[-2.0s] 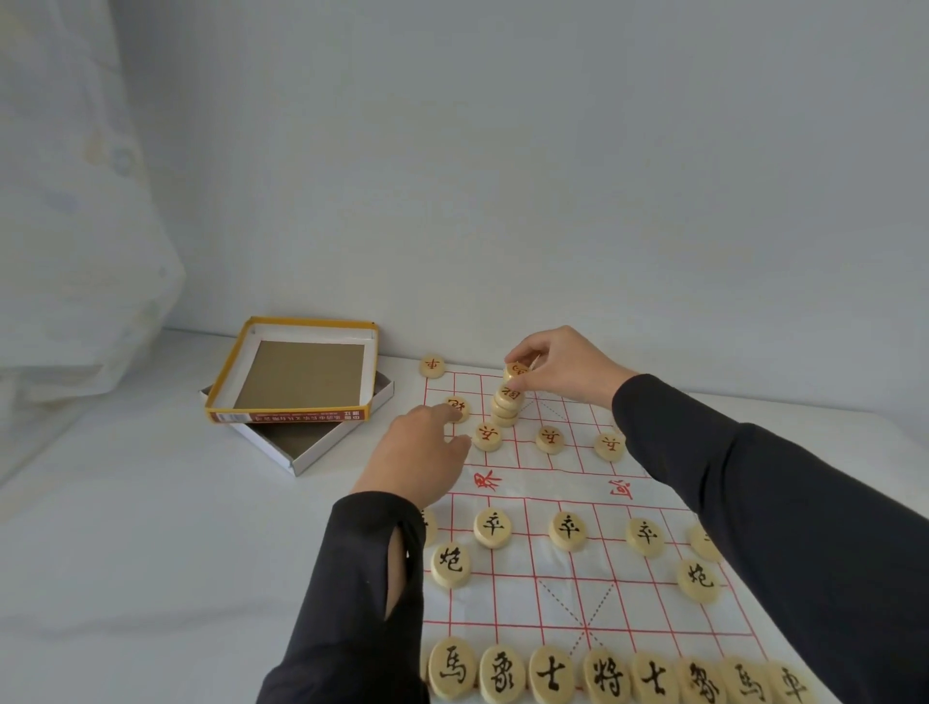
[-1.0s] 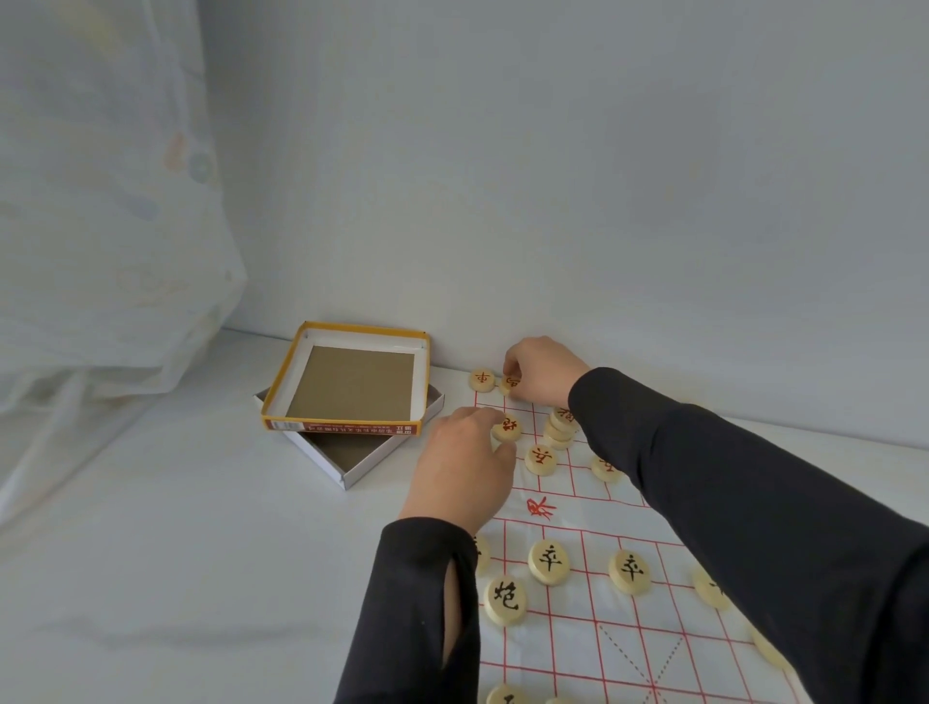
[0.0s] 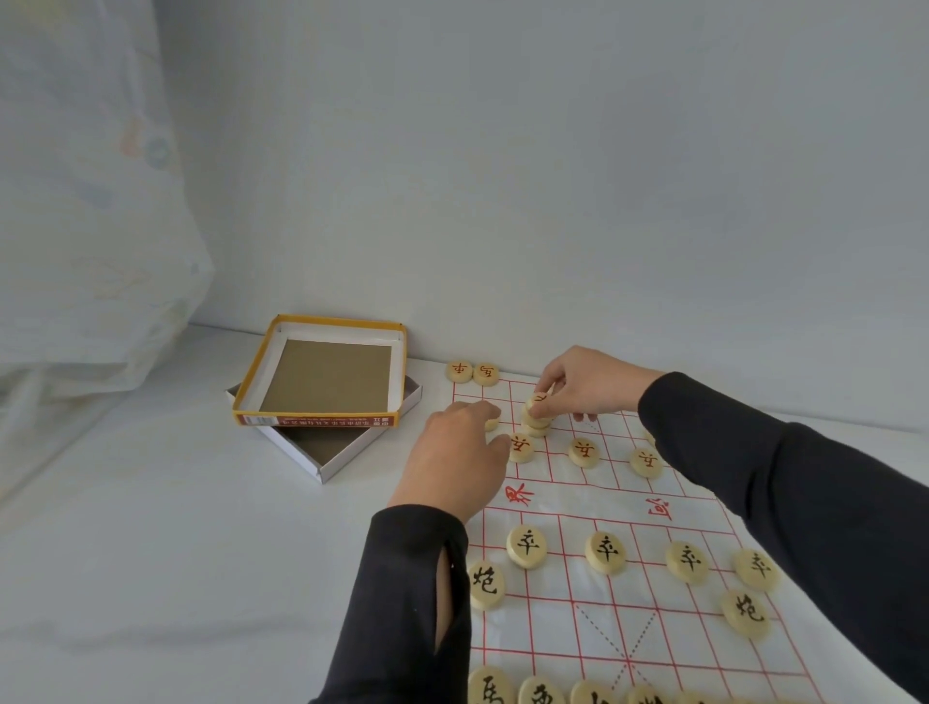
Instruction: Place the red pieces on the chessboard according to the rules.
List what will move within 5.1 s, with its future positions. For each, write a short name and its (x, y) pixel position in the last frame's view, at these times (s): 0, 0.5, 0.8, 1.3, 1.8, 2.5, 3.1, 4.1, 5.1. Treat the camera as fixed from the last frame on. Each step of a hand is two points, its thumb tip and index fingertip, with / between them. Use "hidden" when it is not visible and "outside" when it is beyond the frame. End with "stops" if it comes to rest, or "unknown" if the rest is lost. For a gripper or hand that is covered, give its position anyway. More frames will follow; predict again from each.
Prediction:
red elephant chess piece: (540, 402) (565, 371) (537, 380) (511, 376) stops
red advisor chess piece: (536, 418) (536, 418) (536, 418) (536, 418) (536, 418) (558, 351) (540, 381) (540, 382) hidden
left hand: (503, 420)/(503, 389) (507, 423)/(507, 392) (507, 425)/(507, 395) (510, 423)/(509, 390) (512, 425)/(509, 393) (517, 429)/(515, 397) stops
right hand: (525, 411)/(534, 402) (548, 372)/(552, 374) (538, 372)/(540, 377) (521, 376)/(525, 375) (525, 366)/(534, 376) (548, 359)/(555, 352) (537, 368)/(555, 362) (542, 383)/(546, 377) (481, 366)/(477, 348)

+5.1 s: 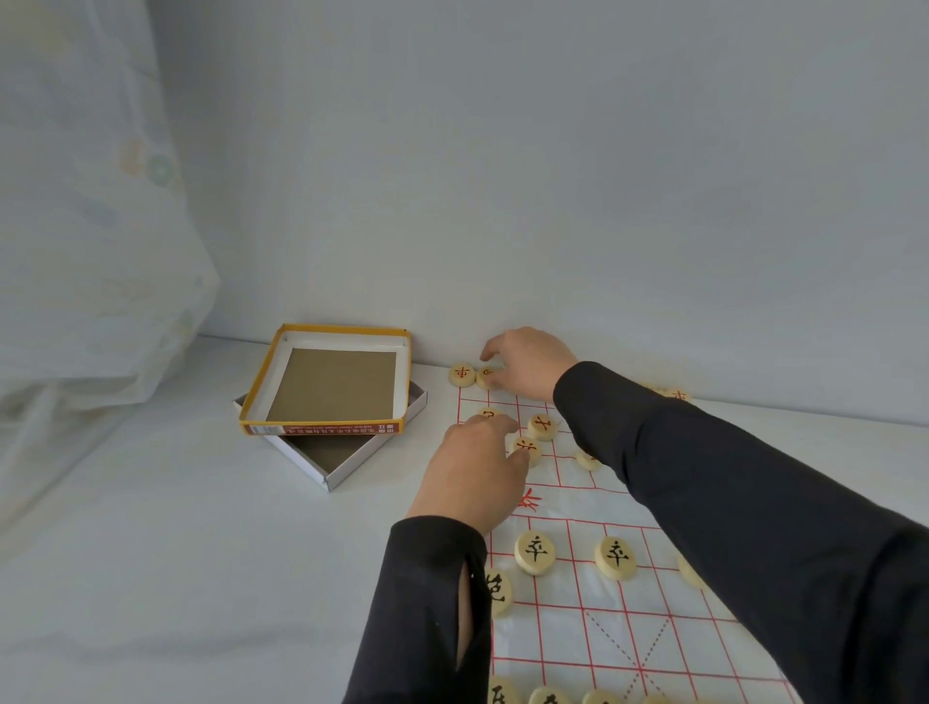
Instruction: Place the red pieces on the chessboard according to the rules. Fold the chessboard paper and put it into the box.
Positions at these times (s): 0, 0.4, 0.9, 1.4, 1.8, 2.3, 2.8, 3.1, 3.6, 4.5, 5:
red advisor chess piece: (541, 427) (541, 427) (541, 427) (544, 427) (550, 425) (611, 371) (608, 390) (605, 386) (600, 388) stops
left hand: (525, 436)/(523, 404) (520, 434)/(516, 403) (498, 438)/(495, 417) (524, 449)/(520, 423) (523, 442)/(516, 409) (533, 442)/(529, 408) (536, 441)/(533, 407) (541, 445)/(536, 410) (542, 443)/(536, 408) (394, 418)/(406, 387) (324, 438)/(325, 392)
right hand: (486, 370)/(482, 351) (482, 367)/(475, 353) (487, 356)/(473, 335) (538, 421)/(530, 406) (537, 432)/(536, 412) (613, 369)/(604, 357) (620, 368)/(602, 363) (624, 373)/(602, 367) (597, 387)/(598, 386) (511, 381)/(491, 384) (411, 413)/(391, 412)

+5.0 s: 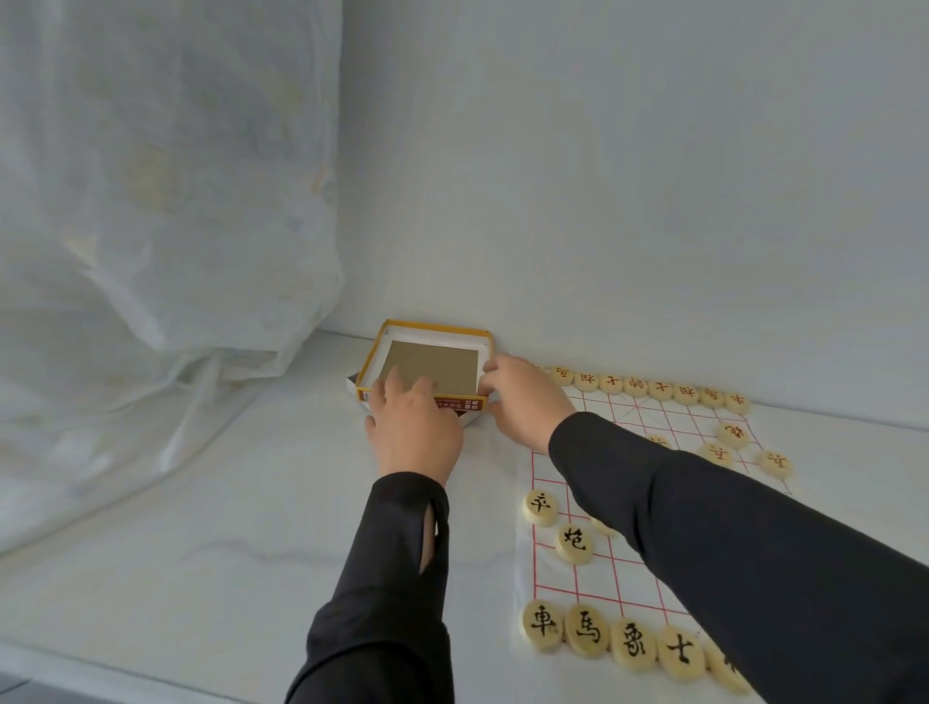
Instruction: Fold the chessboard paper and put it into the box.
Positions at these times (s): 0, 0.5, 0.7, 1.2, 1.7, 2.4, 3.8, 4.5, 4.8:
yellow printed box lid: (427, 366) (453, 319) (492, 272) (484, 318) (439, 366) (428, 419) (408, 416) (368, 562) (375, 563)
white cardboard box base: (421, 406) (421, 406) (421, 406) (424, 430) (429, 442) (429, 442) (429, 442) (429, 442) (399, 395)
left hand: (431, 408)/(428, 374) (425, 389)/(389, 311) (413, 437)/(406, 387) (370, 430)/(385, 433) (362, 368)/(378, 365) (358, 403)/(335, 392) (319, 424)/(333, 354) (333, 443)/(329, 439) (331, 464)/(328, 450)
right hand: (498, 395)/(478, 395) (494, 347)/(508, 344) (520, 317)/(533, 317) (547, 325)/(540, 340) (504, 363)/(496, 385) (473, 365)/(470, 382) (538, 334)/(503, 359) (459, 416)/(453, 402) (455, 413)/(460, 424)

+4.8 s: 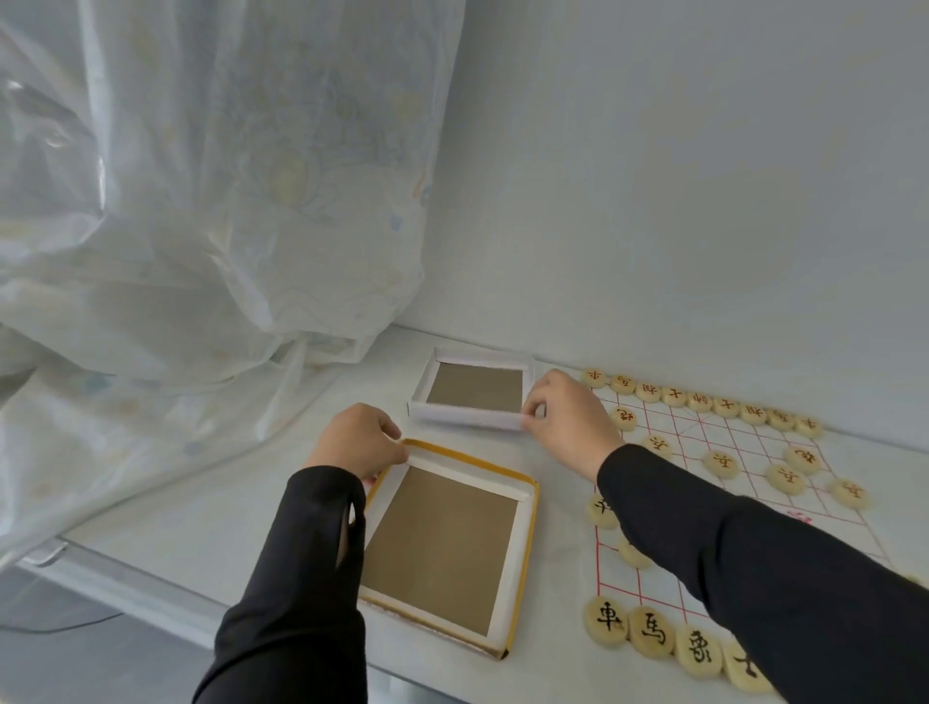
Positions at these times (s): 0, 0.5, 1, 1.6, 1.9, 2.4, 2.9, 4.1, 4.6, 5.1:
yellow printed box lid: (444, 544) (500, 477) (505, 500) (505, 500) (508, 507) (515, 496) (511, 486) (493, 476) (489, 479) (474, 483)
white cardboard box base: (473, 389) (543, 313) (503, 381) (504, 441) (511, 446) (523, 449) (505, 449) (492, 462) (488, 465) (478, 466)
left hand: (405, 448)/(402, 435) (410, 411)/(407, 392) (428, 364)/(417, 345) (426, 405)/(425, 413) (424, 424)/(430, 441) (411, 439)/(424, 418) (433, 434)/(424, 414) (441, 443)/(417, 406) (436, 444)/(418, 415) (429, 445)/(421, 447)
right hand: (523, 412)/(527, 422) (605, 329)/(597, 335) (585, 392)/(564, 394) (564, 417)/(566, 457) (563, 418)/(552, 413) (566, 407)/(556, 387) (550, 418)/(544, 393) (536, 419)/(545, 384) (553, 407)/(543, 401) (549, 411)/(548, 395)

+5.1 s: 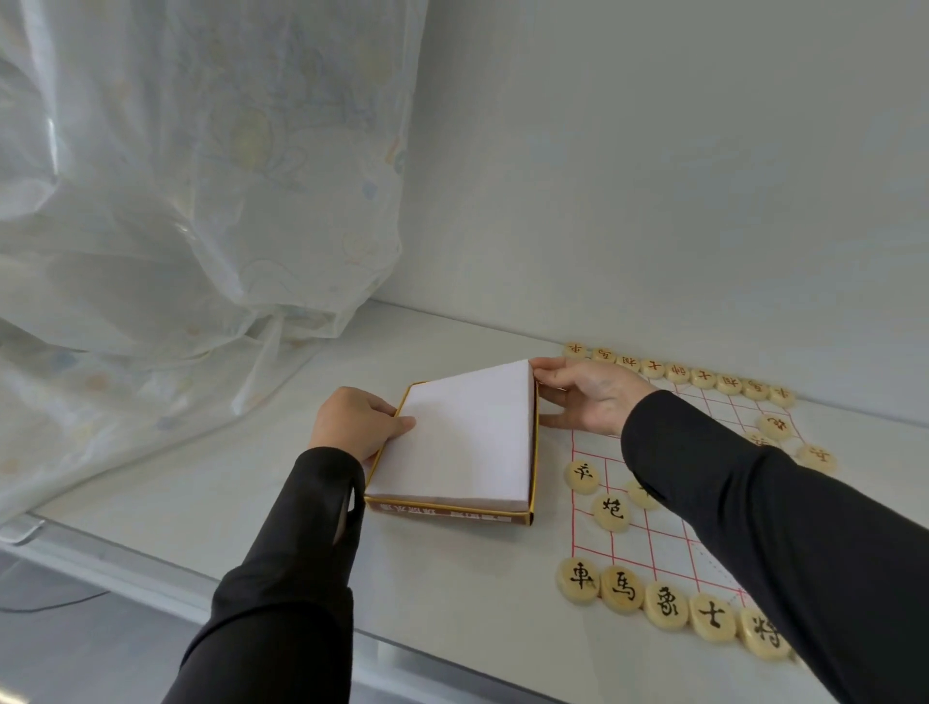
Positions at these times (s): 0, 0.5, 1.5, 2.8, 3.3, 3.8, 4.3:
yellow printed box lid: (454, 454) (451, 452) (470, 402) (459, 340) (465, 336) (469, 389) (475, 390)
white cardboard box base: (457, 437) (453, 435) (470, 396) (468, 371) (465, 352) hidden hidden
left hand: (409, 418)/(401, 420) (414, 422)/(411, 425) (429, 364)/(403, 336) (445, 351)/(413, 316) (427, 355)/(421, 321) (419, 388)/(421, 362) (398, 398)/(425, 380)
right hand: (528, 383)/(527, 366) (526, 374)/(522, 364) (522, 302)/(513, 294) (524, 324)/(528, 300) (523, 342)/(526, 322) (493, 417)/(503, 387) (493, 380)/(509, 371)

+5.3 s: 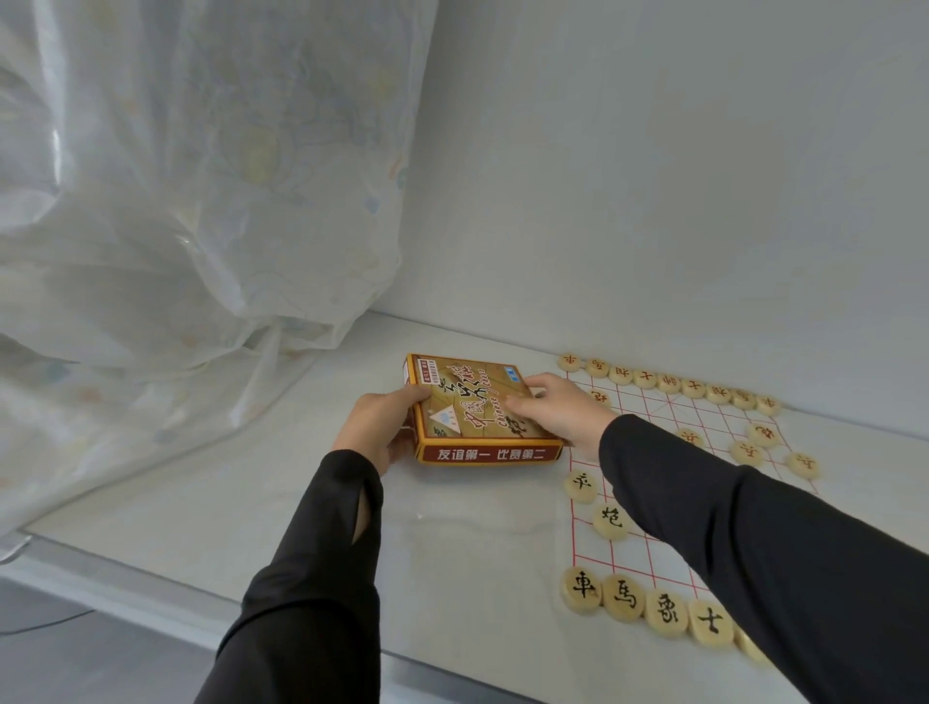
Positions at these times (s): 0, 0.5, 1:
yellow printed box lid: (479, 408) (500, 427) (478, 406)
left hand: (429, 391)/(432, 404) (424, 387)/(425, 403) (452, 411)/(422, 382)
right hand: (499, 398)/(508, 391) (525, 402)/(526, 413) (507, 394)/(522, 395)

